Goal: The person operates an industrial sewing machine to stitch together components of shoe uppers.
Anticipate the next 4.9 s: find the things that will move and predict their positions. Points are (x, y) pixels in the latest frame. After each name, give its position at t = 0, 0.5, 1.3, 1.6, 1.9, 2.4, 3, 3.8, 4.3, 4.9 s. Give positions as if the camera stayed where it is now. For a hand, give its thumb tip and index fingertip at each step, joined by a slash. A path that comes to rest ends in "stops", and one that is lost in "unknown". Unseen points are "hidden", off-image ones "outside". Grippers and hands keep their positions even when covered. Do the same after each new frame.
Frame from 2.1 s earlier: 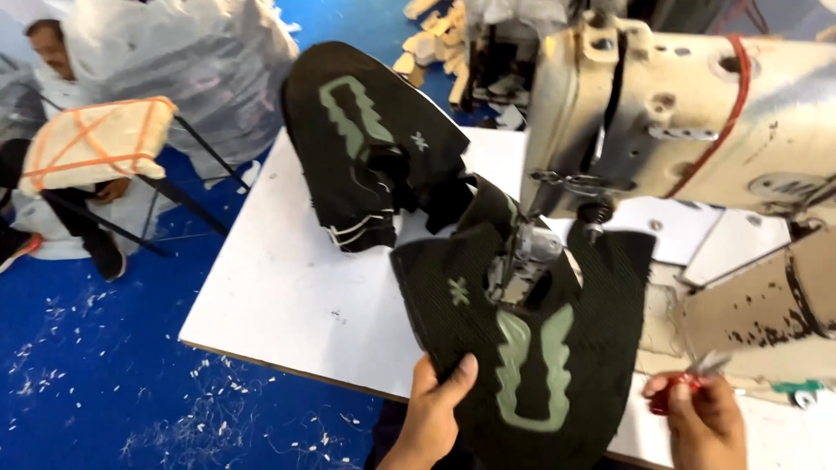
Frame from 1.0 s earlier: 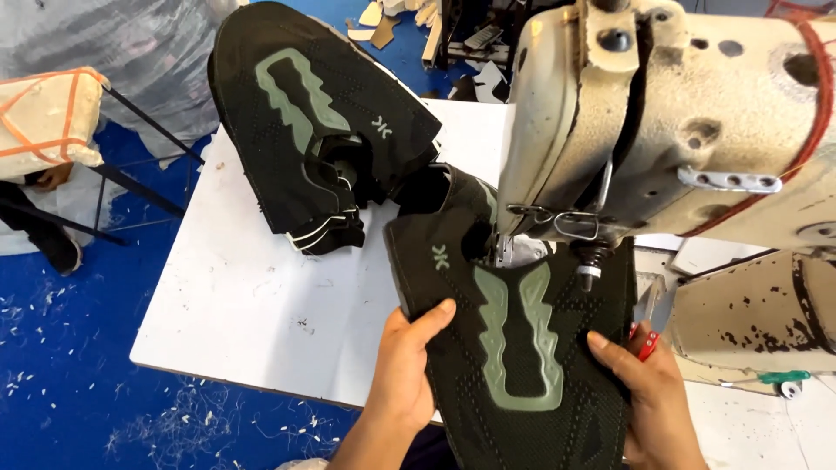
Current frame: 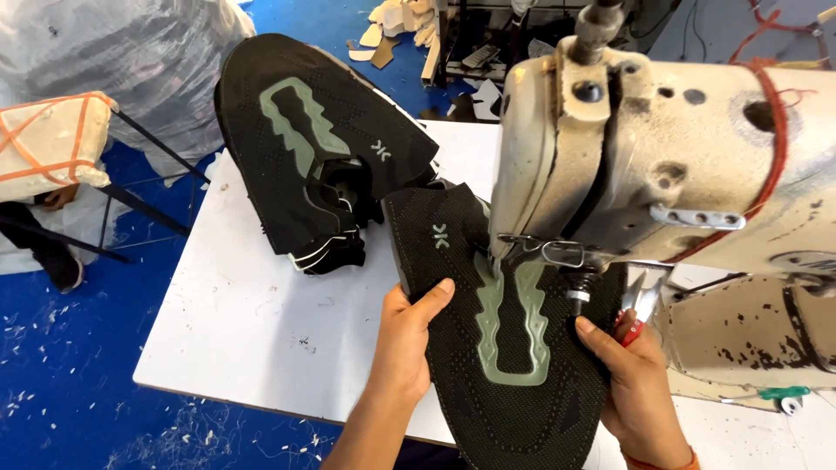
black shoe upper with green trim: (512, 329) (508, 327) (515, 312) (532, 313) (532, 313) (532, 313) (532, 313) (508, 322) (495, 319) (496, 307)
black shoe upper with green trim: hidden hidden hidden hidden hidden hidden (397, 8) (324, 142) stops
red-handled thread snips: (635, 313) (621, 309) (600, 283) hidden hidden hidden hidden (558, 372) (542, 350) (555, 347)
left hand: (448, 281)/(459, 277) (449, 279)/(458, 272) (427, 257)/(416, 234) (479, 191)/(487, 186) (509, 174)/(511, 169) (528, 139)/(519, 131) (350, 90)/(334, 82) (482, 304)/(482, 293) (486, 311)/(488, 305) (493, 307)/(497, 306)
right hand: (582, 321)/(568, 304) (582, 314)/(568, 307) (620, 302)/(621, 271) (598, 264)/(594, 247) (588, 256)/(587, 250) (574, 257)/(579, 265) (584, 304)/(593, 285) (584, 368)/(548, 317) (567, 353)/(519, 296) (580, 345)/(522, 293)

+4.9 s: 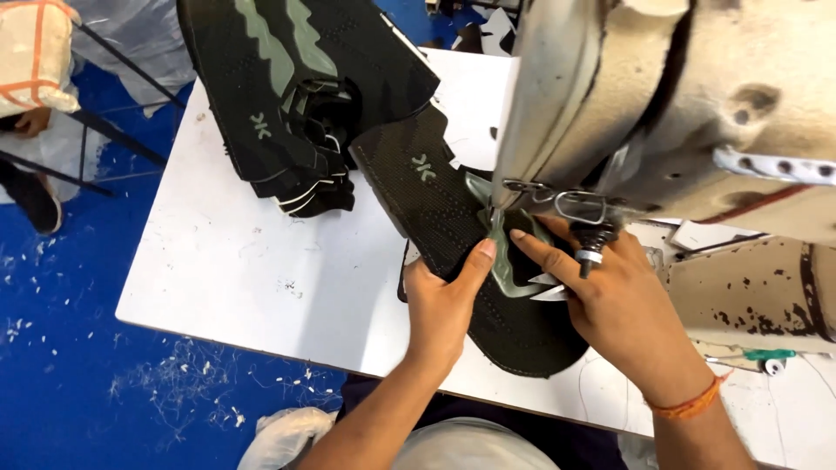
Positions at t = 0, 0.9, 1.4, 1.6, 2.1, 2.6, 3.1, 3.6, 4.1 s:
black shoe upper with green trim: (490, 248) (492, 241) (478, 225) (482, 219) (490, 230) (479, 231) (489, 222) (487, 237) (487, 242)
red-handled thread snips: (551, 289) (524, 299) (540, 290) (545, 288) (526, 295) (526, 293) (540, 282) (540, 291) (516, 299)
left hand: (486, 247)/(491, 247) (475, 228)/(478, 216) (484, 230)/(487, 227) (488, 230)/(489, 233) (477, 212)/(479, 208) (471, 231)/(475, 221) (476, 205)/(477, 196) (479, 237)/(482, 230) (471, 212)/(475, 202)
right hand: (578, 286)/(519, 232) (545, 294)/(502, 236) (564, 287)/(511, 230) (565, 283)/(513, 233) (553, 297)/(503, 239) (557, 288)/(502, 235) (565, 288)/(509, 227) (563, 294)/(513, 228) (544, 301)/(503, 231)

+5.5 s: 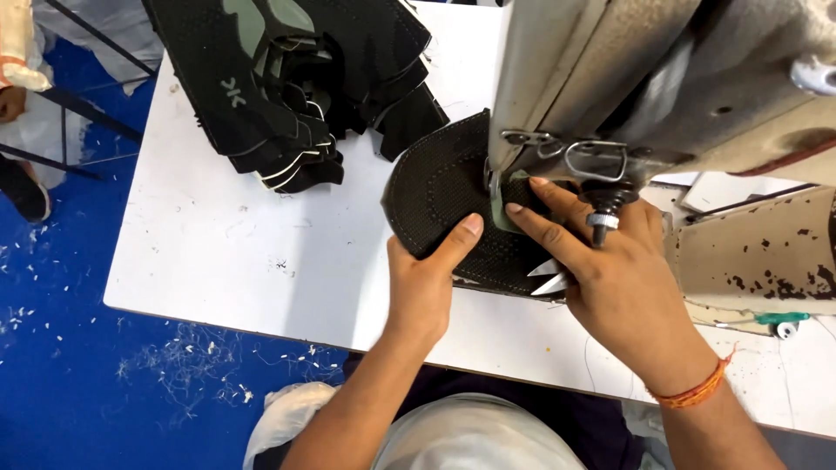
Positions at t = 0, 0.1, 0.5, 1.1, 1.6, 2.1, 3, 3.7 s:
black shoe upper with green trim: (490, 209) (491, 203) (494, 210) (501, 222) (500, 226) (510, 234) (516, 243) (540, 186)
red-handled thread snips: (553, 278) (547, 276) (543, 278) (533, 281) (512, 292) (515, 305) hidden hidden
left hand: (472, 221)/(476, 208) (472, 214)/(476, 203) (475, 199)/(476, 188) (482, 202)/(487, 195) (481, 201)/(485, 196) (483, 204)/(476, 204) (493, 228)/(468, 203) (447, 288)/(449, 288)
right hand: (568, 259)/(514, 212) (569, 259)/(515, 209) (560, 259)/(519, 198) (550, 265)/(518, 203) (541, 274)/(519, 204) (540, 282)/(516, 213) (550, 299)/(509, 240) (584, 260)/(579, 252)

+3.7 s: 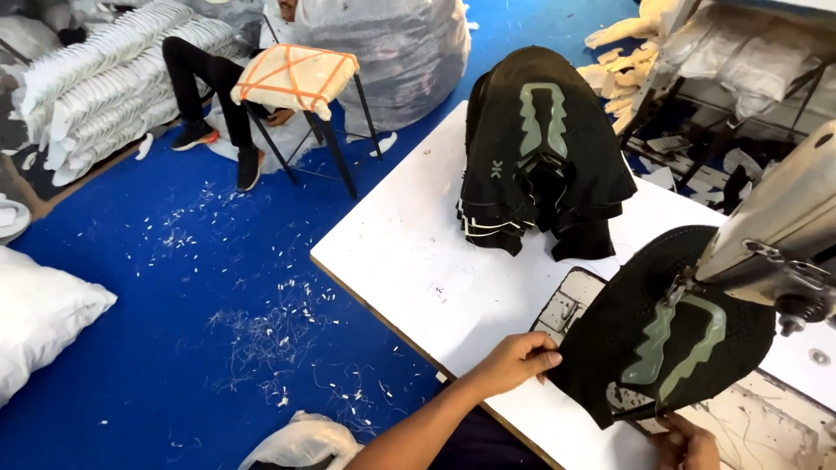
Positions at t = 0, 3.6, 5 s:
left hand: (561, 358)/(558, 363) (497, 318)/(499, 312) (521, 338)/(523, 335)

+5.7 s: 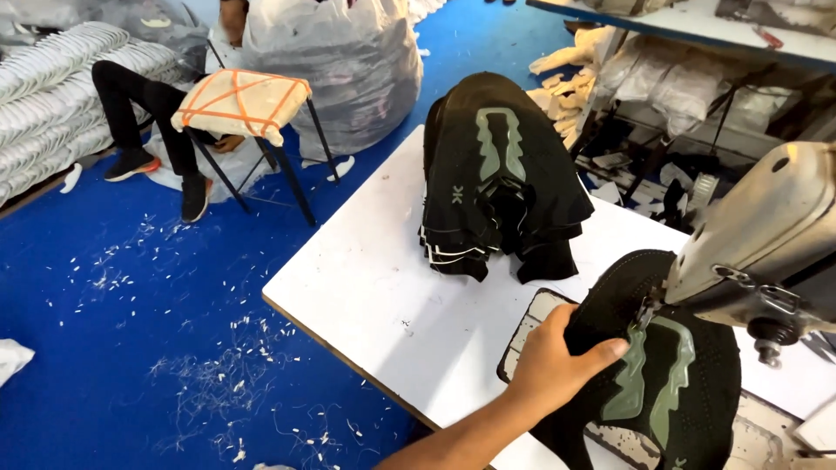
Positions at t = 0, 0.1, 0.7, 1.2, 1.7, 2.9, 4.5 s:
black shoe upper with green trim: (653, 372) (648, 372) (623, 371) (606, 382) (609, 385) (605, 363) (598, 335)
left hand: (611, 344)/(589, 334) (619, 344)/(594, 332) (622, 340)/(592, 316) (610, 338)/(606, 329) (613, 339)/(613, 332) (612, 333)/(612, 318) (574, 358)/(562, 322)

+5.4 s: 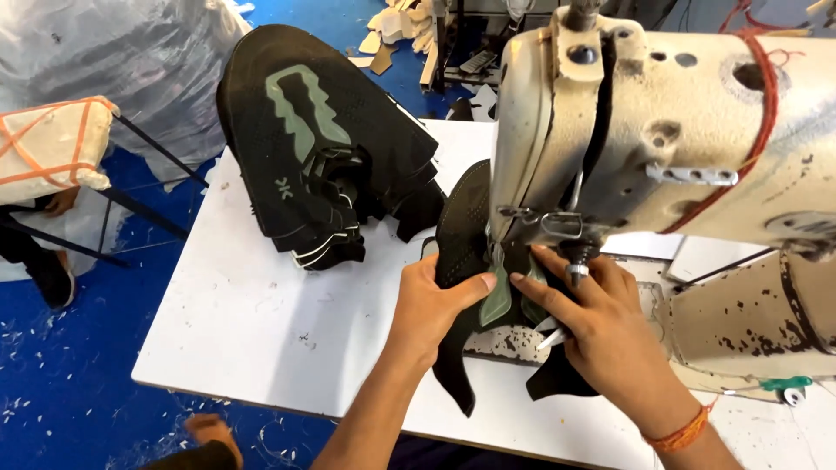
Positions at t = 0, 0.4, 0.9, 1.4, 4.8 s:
black shoe upper with green trim: (507, 285) (504, 267) (503, 269) (495, 255) (434, 248)
left hand: (490, 276)/(488, 267) (490, 263)/(494, 247) (491, 259)/(492, 242) (492, 247)/(491, 232) (432, 291)/(408, 278)
right hand: (576, 326)/(518, 277) (567, 341)/(517, 278) (571, 325)/(515, 273) (572, 318)/(522, 270) (545, 433)/(543, 423)

